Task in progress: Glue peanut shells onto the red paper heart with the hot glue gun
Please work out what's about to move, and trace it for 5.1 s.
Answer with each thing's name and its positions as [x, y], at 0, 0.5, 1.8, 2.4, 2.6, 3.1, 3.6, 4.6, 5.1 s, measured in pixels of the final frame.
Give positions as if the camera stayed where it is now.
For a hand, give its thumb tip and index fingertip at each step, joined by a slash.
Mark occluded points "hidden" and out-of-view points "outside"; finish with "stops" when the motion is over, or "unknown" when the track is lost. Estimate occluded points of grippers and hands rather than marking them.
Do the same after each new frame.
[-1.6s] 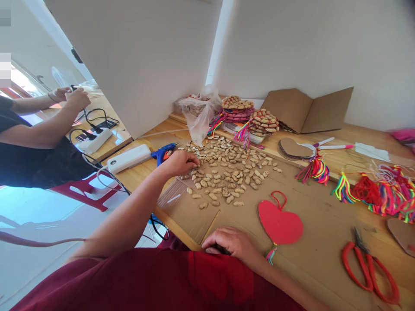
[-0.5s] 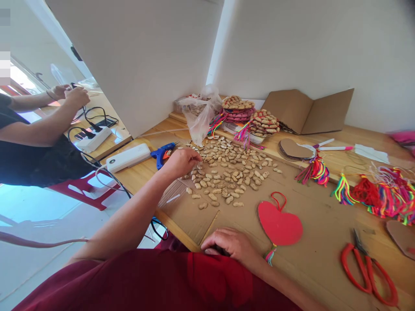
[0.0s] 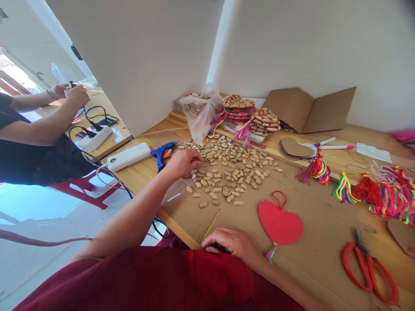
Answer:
left hand: [198, 162]/[201, 162] [276, 231]/[287, 240] [283, 205]/[286, 206] [262, 164]/[267, 168] [274, 160]/[276, 157] [257, 157]/[261, 152] [214, 147]/[216, 143] [280, 307]/outside [264, 307]/outside
right hand: [206, 248]/[202, 251] [199, 231]/[194, 235] [205, 246]/[197, 247] [206, 250]/[192, 245] [206, 246]/[192, 245] [201, 253]/[197, 254] [207, 257]/[198, 254] [235, 255]/[228, 256] [239, 264]/[234, 261]

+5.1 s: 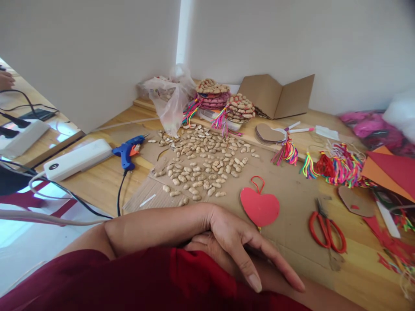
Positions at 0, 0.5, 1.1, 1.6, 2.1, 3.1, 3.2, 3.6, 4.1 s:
left hand: [251, 297]/[302, 301] [254, 296]/[302, 299] [202, 188]/[212, 186] [210, 202]/[218, 197] [203, 192]/[209, 193] [208, 200]/[209, 203] [207, 200]/[209, 204] [207, 201]/[210, 199] [205, 201]/[213, 199]
right hand: [225, 251]/[221, 250] [202, 215]/[195, 205] [185, 259]/[177, 260] stops

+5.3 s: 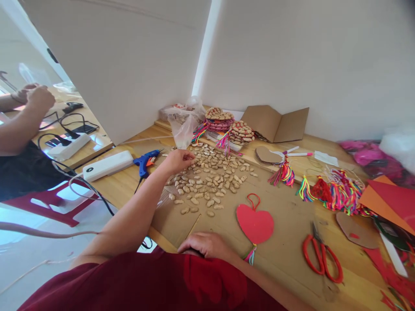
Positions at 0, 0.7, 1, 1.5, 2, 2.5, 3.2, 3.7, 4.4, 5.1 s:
peanut shell: [195, 160] [206, 171] [211, 189] [210, 211] [205, 214] [207, 214] [203, 219] [203, 216] [202, 213] hidden
left hand: [193, 162]/[193, 159] [207, 176]/[212, 169] [210, 197]/[216, 184] [209, 217]/[212, 207] [208, 216]/[207, 206] [208, 221]/[208, 206] [200, 221]/[208, 203] [205, 223]/[204, 210] [201, 219]/[203, 203] [206, 218]/[211, 211]
right hand: [184, 258]/[176, 255] [185, 254]/[178, 255] [195, 231]/[193, 228] [208, 219]/[209, 220] [206, 221]/[207, 225] [204, 222]/[206, 225] [207, 221]/[207, 222] [203, 226]/[204, 225] [207, 221]/[206, 222] [182, 268]/[182, 270]

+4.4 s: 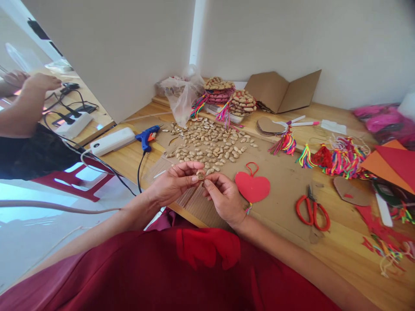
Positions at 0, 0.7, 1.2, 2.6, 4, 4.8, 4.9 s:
peanut shell: [201, 175] hidden hidden [208, 166] [254, 171] [251, 172] [250, 170]
left hand: [199, 179]/[201, 167] [205, 181]/[210, 175] [210, 180]/[215, 181] [206, 167]/[212, 157] [253, 171]/[254, 168] [247, 173]/[251, 168] [247, 171]/[250, 165]
right hand: [205, 181]/[205, 183] [185, 218]/[185, 220] [185, 217]/[183, 219] [190, 205]/[192, 210] [259, 170]/[257, 168] [311, 207]/[309, 202] [308, 210]/[310, 205]

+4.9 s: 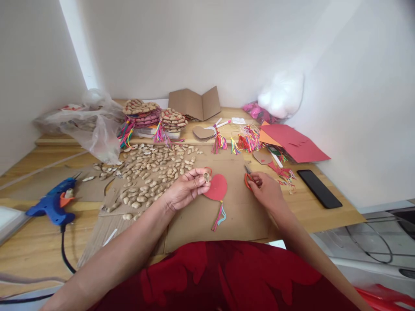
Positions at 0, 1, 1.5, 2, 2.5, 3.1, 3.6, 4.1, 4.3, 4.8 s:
red-handled scissors: [250, 178] [231, 187] [220, 185] [218, 186] [218, 187] [221, 187] [222, 187] [216, 200] [216, 208] [217, 226]
peanut shell: [207, 177] [206, 177] [208, 177] [208, 177] [207, 177] [208, 180] [208, 183] [204, 197] [200, 206] [194, 225]
left hand: [206, 180]/[205, 173] [206, 181]/[207, 174] [207, 180]/[206, 174] [207, 180]/[206, 175] [207, 180]/[205, 176] [208, 183]/[205, 178] [208, 183]/[208, 179] [203, 199]/[203, 194] [198, 208]/[198, 202] [191, 226]/[194, 221]
right hand: [251, 181]/[251, 178] [228, 190]/[230, 189] [218, 188]/[225, 188] [219, 187]/[225, 187] [218, 189]/[225, 188] [222, 190]/[227, 190] [223, 191]/[227, 191] [216, 203]/[223, 198] [214, 210]/[223, 205] [215, 229]/[226, 222]

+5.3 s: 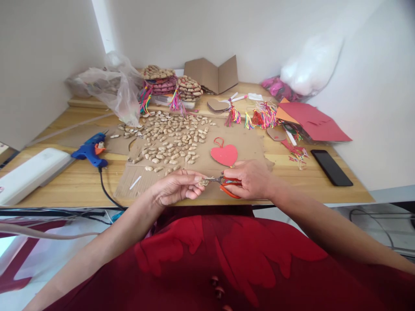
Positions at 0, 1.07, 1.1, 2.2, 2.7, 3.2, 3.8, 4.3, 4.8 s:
red-handled scissors: [226, 183] [218, 171] [217, 170] [217, 171] [217, 189] [219, 194] [221, 196] [224, 198] [224, 193]
peanut shell: [204, 182] [198, 173] [199, 173] [202, 176] [202, 180] [205, 186] [207, 189] [206, 193] [204, 191]
left hand: [201, 182]/[206, 180] [201, 175]/[201, 168] [201, 174]/[202, 169] [203, 180]/[200, 172] [202, 184]/[200, 176] [204, 189]/[202, 182] [205, 192]/[202, 184] [204, 197]/[204, 187] [202, 194]/[204, 188]
right hand: [224, 186]/[236, 185] [213, 176]/[226, 178] [212, 176]/[225, 177] [209, 179]/[214, 180] [216, 194]/[226, 191] [217, 198]/[228, 195] [221, 200]/[231, 199] [223, 202]/[234, 201] [223, 197]/[234, 194]

